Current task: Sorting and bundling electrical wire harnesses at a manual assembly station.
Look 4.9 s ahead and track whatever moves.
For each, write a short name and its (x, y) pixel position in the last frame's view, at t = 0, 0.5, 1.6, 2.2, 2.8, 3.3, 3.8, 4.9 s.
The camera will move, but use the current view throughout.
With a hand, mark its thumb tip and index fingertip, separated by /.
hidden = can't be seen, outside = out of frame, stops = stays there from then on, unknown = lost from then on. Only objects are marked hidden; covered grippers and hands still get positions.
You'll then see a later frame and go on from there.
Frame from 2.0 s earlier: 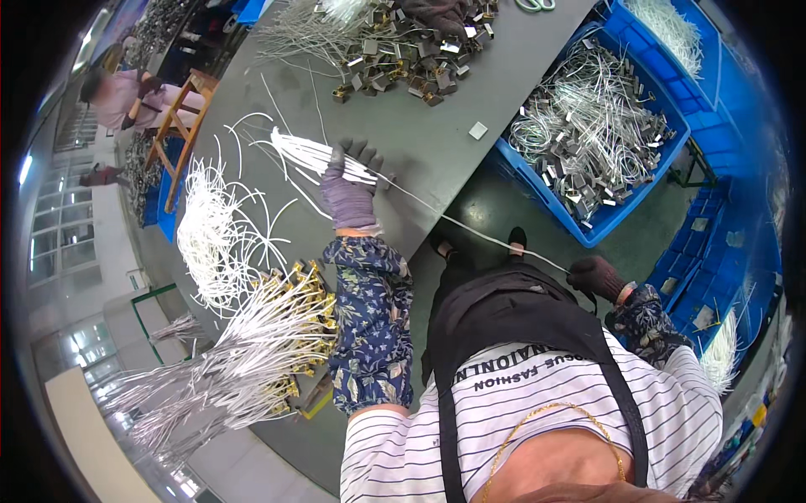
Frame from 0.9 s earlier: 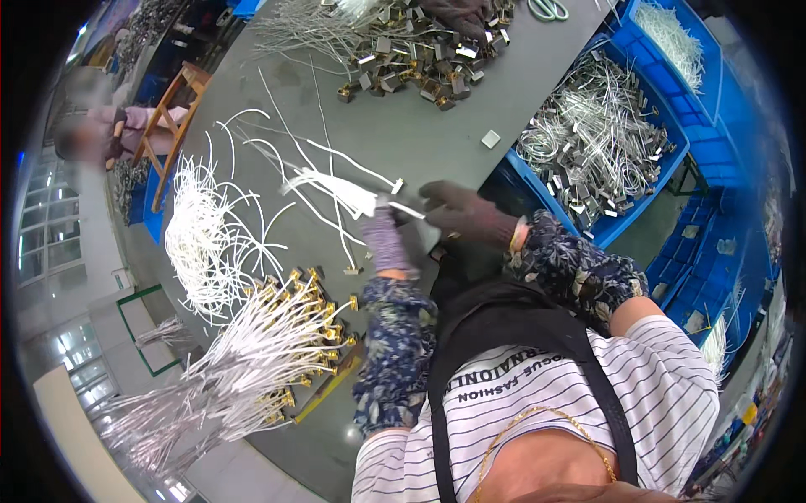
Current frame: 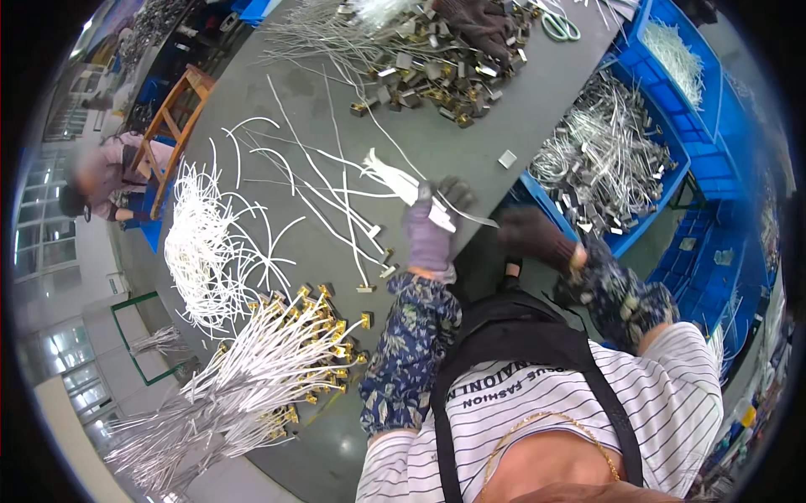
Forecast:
small bunch of white sleeves: (405, 187) (314, 171) (306, 201) (367, 198) (306, 195) (334, 185) (325, 193) (332, 159)
wire with metal connector: (401, 151) (482, 241) (464, 254) (425, 220) (329, 191) (347, 195) (356, 173) (356, 173)
left hand: (420, 187)/(433, 186) (339, 156)/(346, 150) (335, 183)/(346, 180) (417, 210)/(424, 215) (335, 198)/(348, 204) (362, 204)/(363, 209) (353, 214)/(365, 220) (368, 141)/(374, 137)
right hand: (507, 239)/(502, 234) (586, 300)/(588, 308) (583, 294)/(586, 301) (526, 265)/(525, 266) (451, 183)/(447, 154) (412, 254)/(409, 232) (460, 120)/(465, 98) (586, 315)/(587, 316)

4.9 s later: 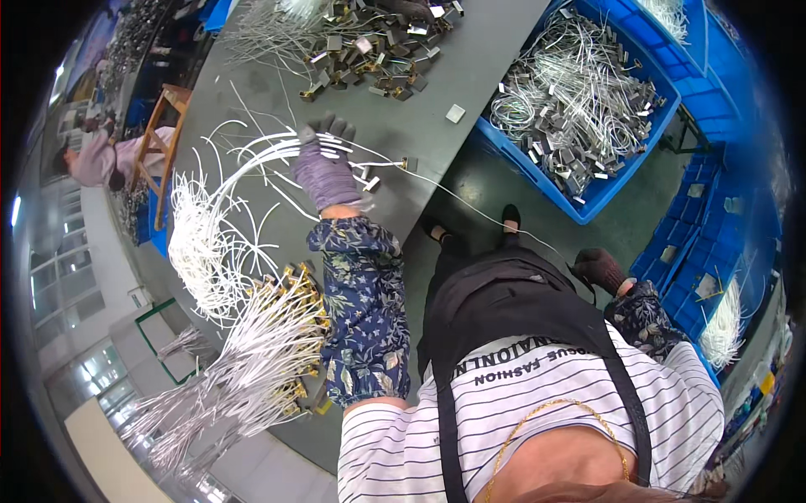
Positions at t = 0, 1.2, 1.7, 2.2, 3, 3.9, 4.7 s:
small bunch of white sleeves: (277, 150) (278, 191) (282, 182) (408, 136) (280, 148) (276, 181) (336, 154)
wire with metal connector: (447, 191) (391, 194) (337, 116) stops
wire with metal connector: hidden hidden hidden (470, 156) (454, 192) (447, 211) (332, 161)
left hand: (304, 126)/(314, 120) (320, 172)/(334, 168) (326, 184)/(334, 193) (437, 139)/(452, 141) (302, 128)/(314, 125) (294, 162)/(307, 153) (378, 165)/(379, 176)
right hand: (577, 270)/(579, 271) (515, 216)/(513, 211) (384, 104)/(384, 75) (535, 236)/(534, 225) (587, 279)/(585, 272) (585, 274)/(585, 273) (439, 212)/(430, 175)

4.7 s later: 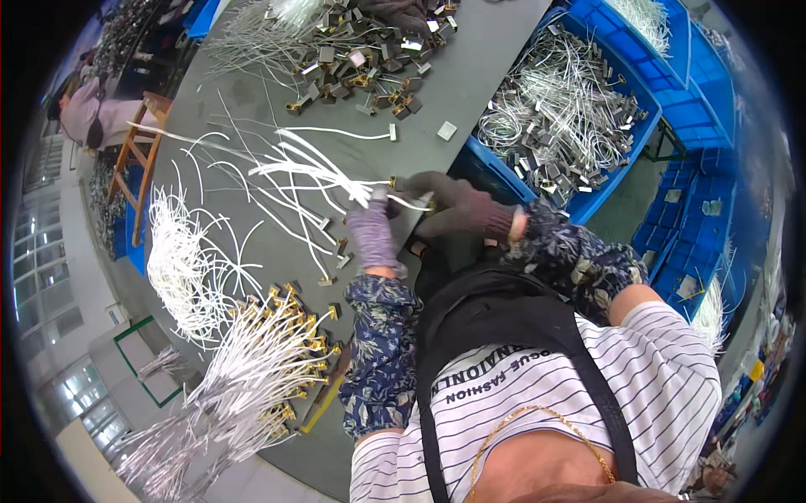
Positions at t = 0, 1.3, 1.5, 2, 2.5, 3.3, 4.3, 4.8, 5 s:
small bunch of white sleeves: (325, 171) (329, 143) (286, 153) (341, 169) (310, 180) (375, 163) (297, 130) (357, 150) (306, 168)
wire with metal connector: hidden (474, 212) (466, 218) (445, 211) (319, 190) hidden hidden hidden hidden
wire with metal connector: hidden hidden hidden hidden hidden (417, 145) (470, 212) (450, 204) (439, 232)
left hand: (368, 183)/(368, 194) (369, 136)/(377, 132) (324, 138)/(332, 131) (381, 172)/(396, 180) (350, 189)/(365, 201) (408, 175)/(424, 174) (338, 129)/(349, 126) (397, 164)/(409, 160) (347, 175)/(359, 165)
right hand: (433, 231)/(422, 193) (581, 304)/(584, 297) (577, 293)/(581, 286) (567, 276)/(573, 271) (408, 239)/(400, 214) (471, 210)/(476, 204) (574, 289)/(575, 287) (552, 280)/(557, 278) (555, 282)/(558, 280)

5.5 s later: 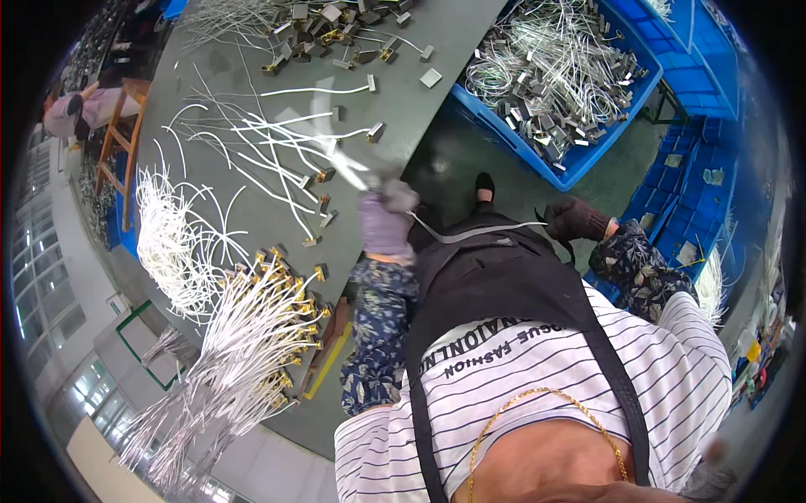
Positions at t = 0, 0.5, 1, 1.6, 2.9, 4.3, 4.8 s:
small bunch of white sleeves: (338, 156) (354, 109) (367, 115) (377, 142) (388, 156) (294, 130) (388, 121)
wire with metal connector: (435, 234) (399, 131) (374, 147) (360, 162) (353, 164) hidden hidden
wire with metal connector: hidden hidden hidden hidden hidden (382, 44) (456, 145)
left hand: (371, 173)/(389, 181) (380, 118)/(396, 112) (406, 139)/(414, 148) (409, 148)/(418, 157) (401, 160)/(419, 166) (325, 151)/(338, 154) (419, 122)/(431, 121)
right hand: (548, 231)/(549, 229) (493, 200)/(494, 200) (475, 194)/(472, 188) (468, 199)/(464, 189) (465, 198)/(463, 188) (419, 86)/(429, 88) (554, 234)/(558, 237)

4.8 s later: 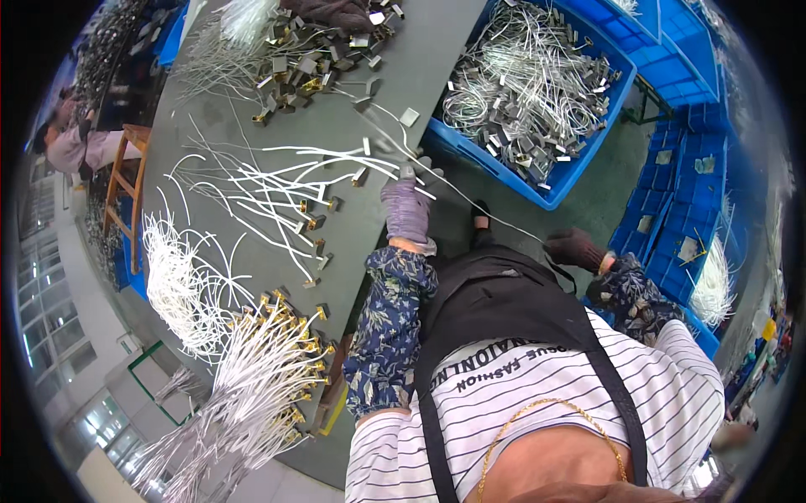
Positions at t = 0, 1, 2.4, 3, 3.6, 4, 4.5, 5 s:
small bunch of white sleeves: (371, 163) (387, 155) (397, 136) (254, 181) (230, 199) hidden hidden hidden
wire with metal connector: (441, 179) (441, 199) (453, 181) (442, 198) (428, 203) (404, 186) (337, 211) (309, 213)
left hand: (400, 162)/(413, 159) (433, 185)/(444, 189) (423, 153)/(436, 150) (299, 158)/(306, 149) (272, 173)/(284, 164) (434, 199)/(446, 201) (365, 202)/(377, 199) (356, 204)/(362, 204)
right hand: (544, 254)/(549, 256) (542, 244)/(544, 249) (547, 234)/(553, 232) (563, 251)/(563, 249) (564, 248)/(562, 242) (547, 249)/(547, 250) (442, 213)/(426, 202) (403, 231)/(395, 210)

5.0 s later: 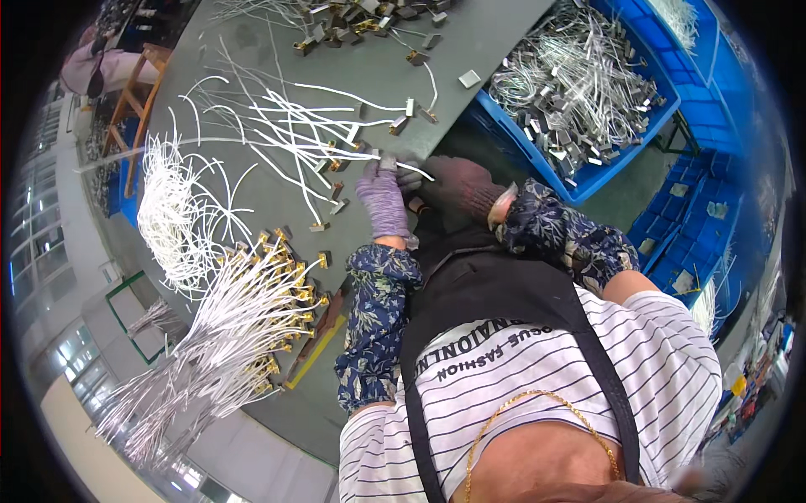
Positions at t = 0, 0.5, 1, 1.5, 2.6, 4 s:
wire with metal connector: (334, 152) (312, 142) hidden hidden hidden hidden
left hand: (388, 151)/(393, 154) (354, 142)/(364, 150) (274, 155)/(277, 157) (240, 184)/(236, 198) (205, 206)/(204, 208) (259, 188)/(267, 181)
right hand: (429, 191)/(424, 168) (391, 178)/(387, 168) (431, 126)/(435, 98) (427, 60)/(427, 46) (436, 60)/(438, 48) (249, 177)/(240, 174)

